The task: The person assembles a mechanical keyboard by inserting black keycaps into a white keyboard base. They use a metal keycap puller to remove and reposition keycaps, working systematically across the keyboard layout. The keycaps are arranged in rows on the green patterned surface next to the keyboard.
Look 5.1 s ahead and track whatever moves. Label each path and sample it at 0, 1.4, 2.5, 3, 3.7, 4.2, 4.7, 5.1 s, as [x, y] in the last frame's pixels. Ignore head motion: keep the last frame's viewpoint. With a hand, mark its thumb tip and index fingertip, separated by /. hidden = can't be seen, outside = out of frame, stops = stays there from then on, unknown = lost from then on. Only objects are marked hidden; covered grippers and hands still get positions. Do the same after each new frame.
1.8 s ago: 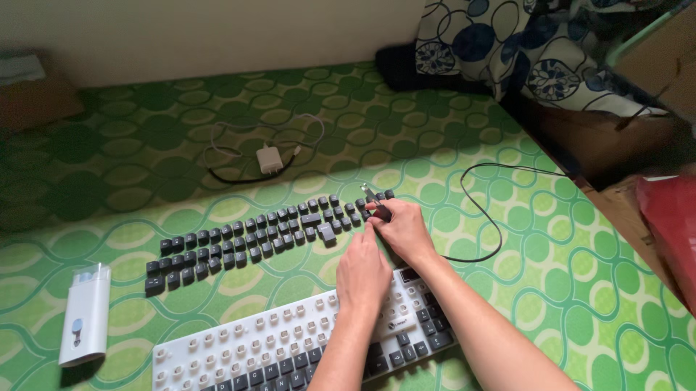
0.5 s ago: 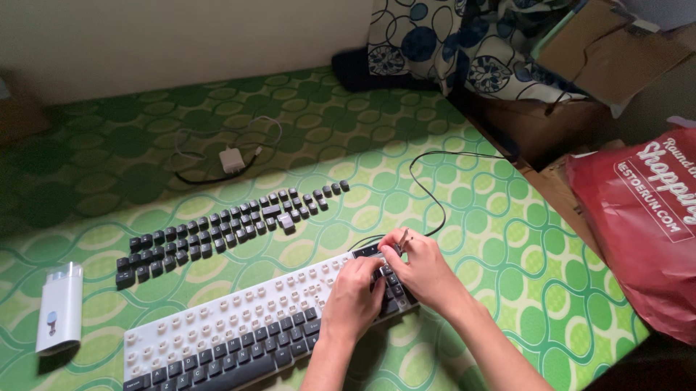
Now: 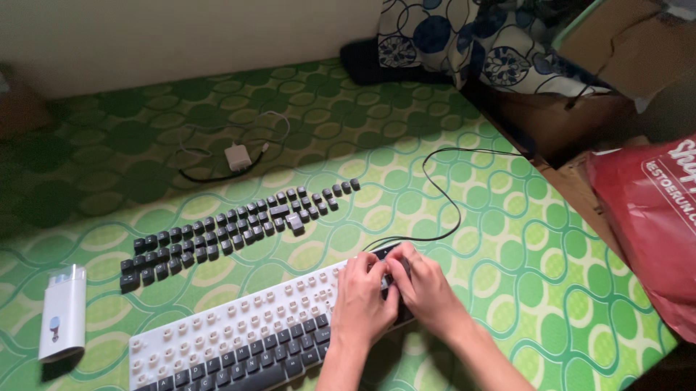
keycap puller with black handle: [403, 266] [401, 257] [388, 254] [355, 197] [348, 200] [410, 207] [415, 250] [411, 255]
small black keycap: hidden [371, 263] [377, 257] [346, 199] [343, 200] stops
left hand: [394, 287]/[388, 270] [370, 265]/[377, 255] [352, 255]/[349, 234] [349, 248]/[348, 231] [354, 249]/[355, 233] [378, 263]/[371, 245] [405, 280]/[399, 267] [403, 283]/[393, 266]
right hand: [389, 263]/[390, 259] [416, 247]/[407, 249] [364, 261]/[367, 243] [351, 205]/[348, 195] [342, 201]/[336, 188] [401, 185]/[394, 208] [400, 246]/[402, 244] [397, 260]/[401, 251]

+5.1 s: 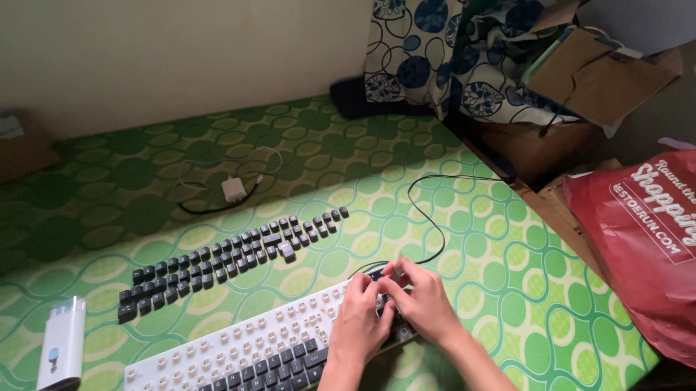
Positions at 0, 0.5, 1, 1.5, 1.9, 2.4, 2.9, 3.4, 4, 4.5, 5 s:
keycap puller with black handle: [398, 277] [412, 289] [420, 274] [413, 273] [412, 273] [401, 271] [381, 265] [352, 219] [351, 219] [404, 238] [421, 269]
small black keycap: hidden [389, 298] [377, 286] [372, 290] [370, 290] [370, 280] [361, 270] [341, 225] stops
left hand: [391, 305]/[382, 289] [393, 305]/[385, 293] [378, 287]/[378, 282] [371, 288]/[376, 279] [372, 290]/[375, 281] [360, 278]/[367, 270] [360, 277]/[349, 258] [365, 279]/[369, 271] [365, 280]/[371, 273] [394, 290]/[379, 265] [409, 306]/[403, 279]
right hand: [385, 282]/[388, 274] [406, 287]/[404, 281] [409, 272]/[403, 269] [404, 274]/[397, 271] [403, 274]/[397, 271] [385, 271]/[380, 271] [367, 275]/[363, 265] [347, 227]/[347, 216] [346, 226]/[346, 214] [402, 239]/[401, 225] [414, 271]/[420, 254]

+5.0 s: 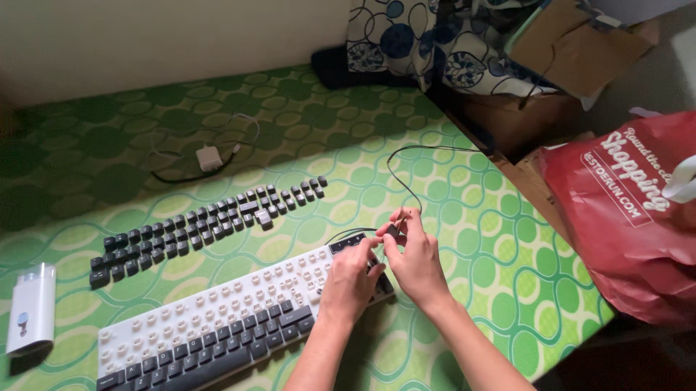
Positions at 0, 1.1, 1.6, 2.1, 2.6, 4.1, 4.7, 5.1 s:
keycap puller with black handle: [394, 231] [394, 243] [396, 250] [392, 249] [394, 241] [336, 192] [337, 194] [370, 171]
long dark keycap: hidden hidden [386, 269] [384, 268] [376, 253] hidden hidden [327, 192]
left hand: [383, 269]/[378, 243] [381, 271]/[374, 251] [382, 267]/[368, 246] [379, 262]/[366, 242] [371, 253]/[371, 239] [327, 205]/[325, 192] [325, 214]/[322, 196] [333, 230]/[335, 208]
right hand: [387, 234]/[393, 217] [386, 243]/[384, 240] [386, 258]/[382, 261] [380, 257]/[377, 261] [380, 246]/[378, 251] [326, 193]/[334, 189] [327, 195]/[338, 188] [363, 170]/[355, 171]

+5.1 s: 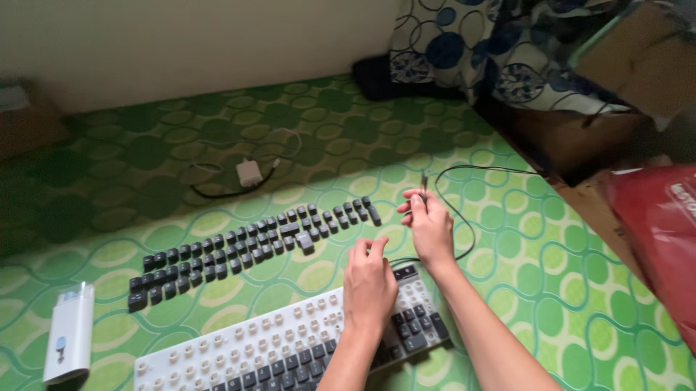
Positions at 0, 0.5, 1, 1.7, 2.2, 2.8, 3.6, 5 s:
keycap puller with black handle: [423, 198] [450, 247] [442, 311] [443, 289] [403, 225] [394, 229] [434, 230] [376, 319]
long dark keycap: [439, 327] [439, 327] [432, 319] [405, 266] [388, 233] [384, 232] [385, 238] [385, 238]
left hand: [382, 261]/[384, 237] [436, 298]/[430, 281] [427, 321]/[430, 306] [421, 301]/[431, 290] [377, 245]/[379, 239] [372, 250]/[374, 243] [376, 284]/[368, 280] [366, 348]/[359, 333]
right hand: [416, 196]/[406, 196] [441, 247]/[440, 244] [434, 331]/[445, 328] [440, 304]/[443, 295] [385, 236]/[395, 232] [380, 233]/[391, 231] [436, 217]/[423, 219] [368, 328]/[364, 315]

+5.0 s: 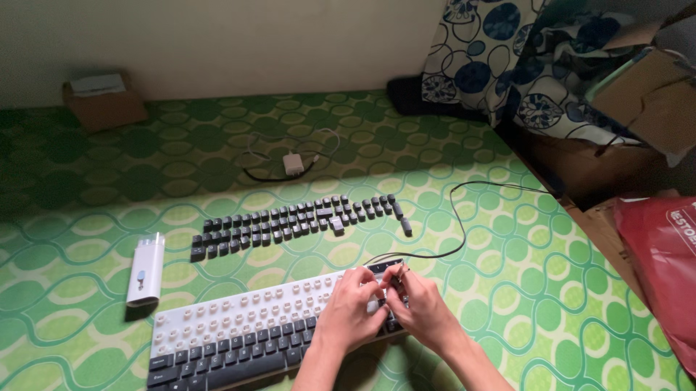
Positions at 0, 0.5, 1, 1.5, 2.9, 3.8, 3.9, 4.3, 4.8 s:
keycap puller with black handle: [396, 282] [413, 284] [423, 284] [411, 282] [380, 273] [375, 220] [374, 220] [377, 220] [432, 253]
small black keycap: hidden [386, 300] [381, 289] [373, 287] [365, 276] [363, 225] stops
left hand: [384, 309]/[380, 296] [386, 310]/[380, 294] [380, 294]/[377, 283] [370, 289]/[370, 279] [362, 277]/[353, 276] [355, 267]/[358, 264] [354, 266]/[359, 264] [354, 267]/[358, 265] [382, 300]/[382, 288]
right hand: [389, 289]/[386, 278] [401, 289]/[395, 285] [407, 281]/[398, 278] [397, 279]/[389, 277] [356, 282]/[354, 266] [366, 226]/[364, 214] [366, 226]/[364, 216] [367, 222]/[366, 209] [431, 255]/[425, 249]

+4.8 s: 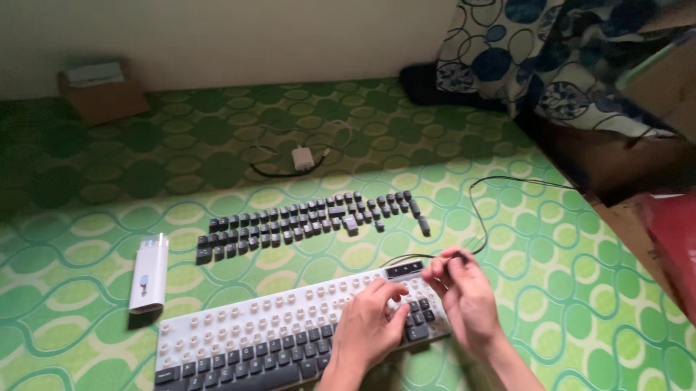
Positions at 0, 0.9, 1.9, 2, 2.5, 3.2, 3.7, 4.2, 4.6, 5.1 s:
keycap puller with black handle: [458, 261] [434, 296] [437, 299] [438, 301] [454, 292] [443, 289] [441, 283] [426, 261] [420, 220] [411, 217]
small black keycap: [414, 306] [414, 306] [414, 306] [414, 306] [412, 301] [403, 300] [395, 293] [408, 258] hidden hidden
left hand: [405, 311]/[403, 298] [420, 318]/[412, 306] [419, 317]/[409, 306] [420, 317]/[409, 307] [418, 309]/[411, 294] [410, 308]/[405, 298] [396, 295]/[397, 284] [401, 258]/[405, 250] [392, 223]/[390, 217] [373, 235]/[377, 229]
right hand: [458, 262]/[450, 256] [421, 299]/[424, 285] [425, 300]/[429, 293] [427, 301]/[428, 295] [439, 288]/[432, 285] [442, 286]/[428, 288] [439, 278]/[424, 281] [405, 269]/[408, 252] [414, 225]/[412, 211] [404, 223]/[400, 209]

